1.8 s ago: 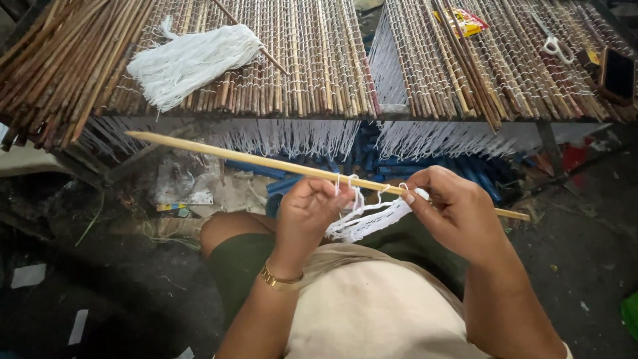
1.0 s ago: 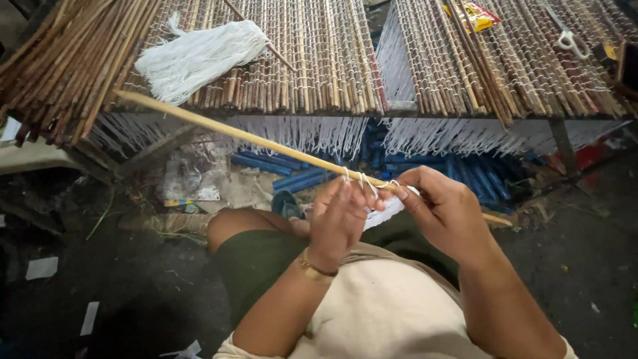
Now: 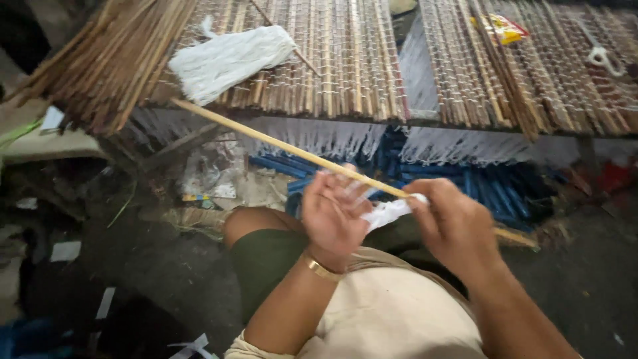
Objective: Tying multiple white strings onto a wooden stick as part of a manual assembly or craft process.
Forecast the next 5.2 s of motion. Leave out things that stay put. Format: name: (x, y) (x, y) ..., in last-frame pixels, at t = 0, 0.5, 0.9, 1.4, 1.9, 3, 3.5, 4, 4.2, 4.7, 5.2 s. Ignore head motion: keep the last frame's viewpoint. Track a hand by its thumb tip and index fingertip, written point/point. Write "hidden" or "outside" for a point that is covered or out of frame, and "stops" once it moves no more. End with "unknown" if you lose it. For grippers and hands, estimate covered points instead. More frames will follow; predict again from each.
pale wooden stick: (354, 176) (418, 182) (454, 116) (407, 169) (321, 163) (292, 141) (309, 146) (308, 151) (302, 149) (338, 158) (397, 121)
small bunch of white strings: (385, 212) (411, 224) (448, 182) (416, 201) (400, 219) (406, 209) (402, 212) (398, 216) (407, 213) (393, 209) (431, 195)
left hand: (319, 170)/(328, 186) (276, 165)/(282, 156) (280, 179)/(296, 196) (399, 173)/(413, 166) (404, 196)/(407, 205) (422, 214)/(408, 201) (389, 188)/(396, 188) (365, 186)/(366, 194) (362, 177)/(371, 197) (286, 166)/(294, 157) (307, 183)/(320, 202)
right hand: (413, 200)/(411, 191) (454, 194)/(455, 190) (526, 135)/(525, 132) (444, 181)/(441, 173) (432, 196)/(433, 193) (439, 193)/(428, 188) (437, 196)/(433, 185) (433, 199)/(431, 187) (432, 199)/(428, 189) (438, 193)/(436, 188) (494, 156)/(494, 150)

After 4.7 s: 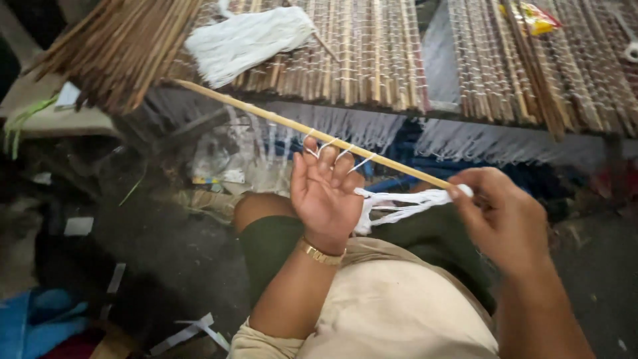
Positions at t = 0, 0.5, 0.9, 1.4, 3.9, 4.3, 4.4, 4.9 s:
pale wooden stick: (354, 149) (419, 113) (392, 124) (286, 133) hidden (383, 155) (358, 143) (328, 109)
small bunch of white strings: (409, 204) (449, 192) (454, 210) (428, 210) hidden (434, 222) (430, 220) (447, 217)
left hand: (302, 155)/(311, 146) (319, 173)/(331, 193) (411, 180)/(415, 182) (440, 217)/(422, 204) unknown
right hand: (457, 191)/(455, 186) (520, 155)/(521, 148) (510, 181)/(498, 168) (474, 195)/(454, 189) (458, 192)/(468, 151) (498, 201)/(487, 192) (494, 201)/(490, 189) (479, 196)/(485, 189)

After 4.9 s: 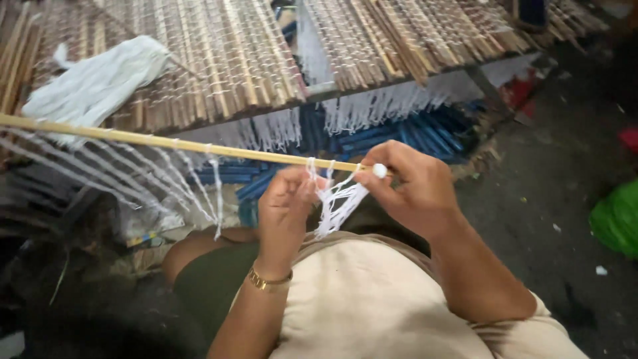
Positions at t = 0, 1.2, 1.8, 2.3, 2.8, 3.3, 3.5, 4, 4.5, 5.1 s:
pale wooden stick: (184, 146) (185, 140) (194, 85) (143, 144) (123, 134) (126, 146) (119, 132) (111, 193) (124, 194) (94, 166)
small bunch of white strings: (341, 202) (329, 199) (347, 161) (338, 178) (328, 180) (333, 190) (335, 184) (388, 177) (375, 199) (359, 225)
left hand: (319, 182)/(318, 179) (215, 173)/(224, 160) (302, 190)/(307, 194) (340, 176)/(330, 168) (329, 179)/(330, 175) (309, 171)/(325, 171) (302, 170)/(315, 156) (216, 178)/(230, 173) (224, 188)/(242, 182) (298, 179)/(313, 173)
right hand: (359, 174)/(363, 165) (350, 158)/(347, 155) (365, 106)/(357, 101) (353, 150)/(335, 147) (350, 157)/(340, 154) (340, 166)/(342, 152) (349, 162)/(335, 156) (473, 155)/(467, 149) (382, 216)/(366, 210) (318, 183)/(305, 175)

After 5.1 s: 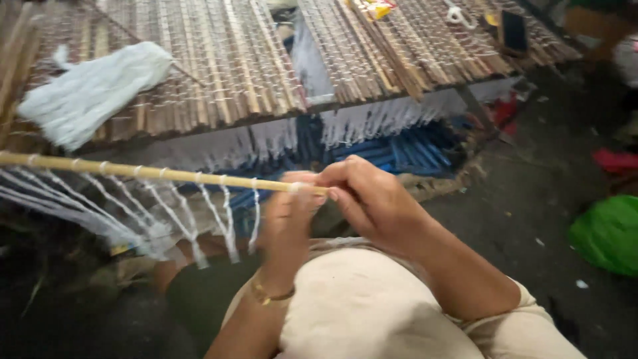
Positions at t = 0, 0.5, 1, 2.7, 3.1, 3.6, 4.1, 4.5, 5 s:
pale wooden stick: (110, 169) (117, 157) (120, 137) hidden (271, 16) (275, 44) hidden hidden hidden
small bunch of white strings: (344, 241) (344, 241) (344, 241) (344, 241) (344, 241) (344, 241) (371, 237) stops
left hand: (308, 187)/(321, 182) (288, 184)/(299, 187) (290, 176)/(304, 187) (279, 217)/(286, 225) (282, 217)/(288, 226) (276, 221)/(282, 226) (324, 243)/(325, 238) (328, 235)/(320, 238) (328, 228)/(331, 227)
right hand: (328, 191)/(316, 183) (341, 186)/(327, 176) (348, 175)/(333, 170) outside (326, 79)/(318, 71) (295, 81)/(303, 79) (416, 125)/(422, 129) (442, 159)/(436, 152) (420, 82)/(423, 84)

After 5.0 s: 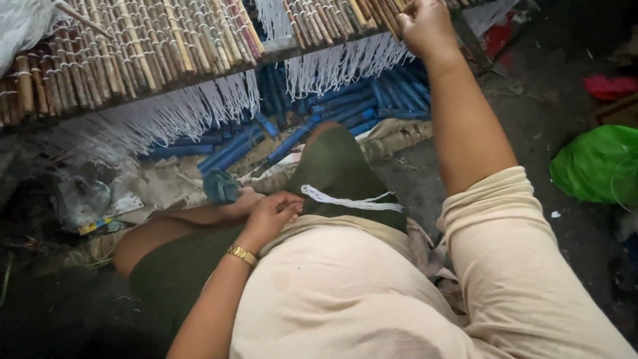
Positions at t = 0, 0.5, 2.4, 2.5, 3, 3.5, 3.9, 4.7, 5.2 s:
small bunch of white strings: (349, 201) (349, 201) (205, 213) (254, 128) (414, 92) (305, 89) (188, 181) (266, 166) (255, 160)
reddish-brown wooden stick: hidden hidden (227, 148) (233, 145) (272, 128) (321, 105) (145, 83) (102, 104) (168, 72)
thin brown wooden stick: (65, 8) (65, 8) (65, 8) (65, 8) outside outside outside (60, 277) (114, 208)
large bundle of white strings: (22, 28) (22, 28) (22, 28) (22, 28) outside (14, 67) (237, 207) (276, 217) (266, 214)
left hand: (299, 205)/(302, 203) (295, 191)/(299, 194) (275, 225)/(253, 178) (215, 192)/(194, 152) (97, 27)/(59, 15) (131, 151)/(141, 131) (293, 245)/(299, 235) (225, 255)/(226, 226) (68, 245)/(21, 225)
right hand: (400, 13)/(404, 16) (446, 11)/(446, 26) (368, 170)/(366, 175) (395, 140)/(388, 147) (445, 129)/(435, 126) (332, 151)/(326, 149) (274, 202)/(278, 189) (312, 191)/(312, 171) (320, 180)/(314, 159)

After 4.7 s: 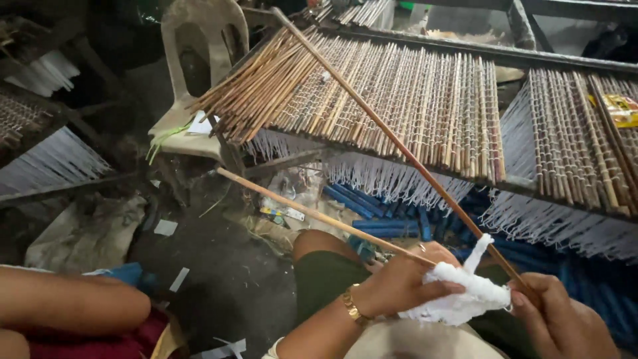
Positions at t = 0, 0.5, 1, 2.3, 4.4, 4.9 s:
small bunch of white strings: (476, 255) (468, 245) (468, 265) (442, 292) hidden (469, 274)
reddish-brown wooden stick: (411, 160) (461, 163) (434, 189) (411, 255) hidden (422, 213)
thin brown wooden stick: (344, 227) (382, 212) (375, 251) (369, 323) (325, 100) (325, 100)
large bundle of white strings: (461, 296) (459, 286) (453, 299) (451, 318) (328, 139) (328, 139)
left hand: (456, 285)/(459, 269) (370, 215)/(360, 192) (234, 190)/(226, 180) (245, 190)/(253, 171) (394, 171)/(418, 149) (397, 199)/(415, 188)
right hand: (519, 298)/(523, 284) (532, 295)/(529, 276) (542, 312)/(528, 297) (530, 335)/(514, 315) unknown

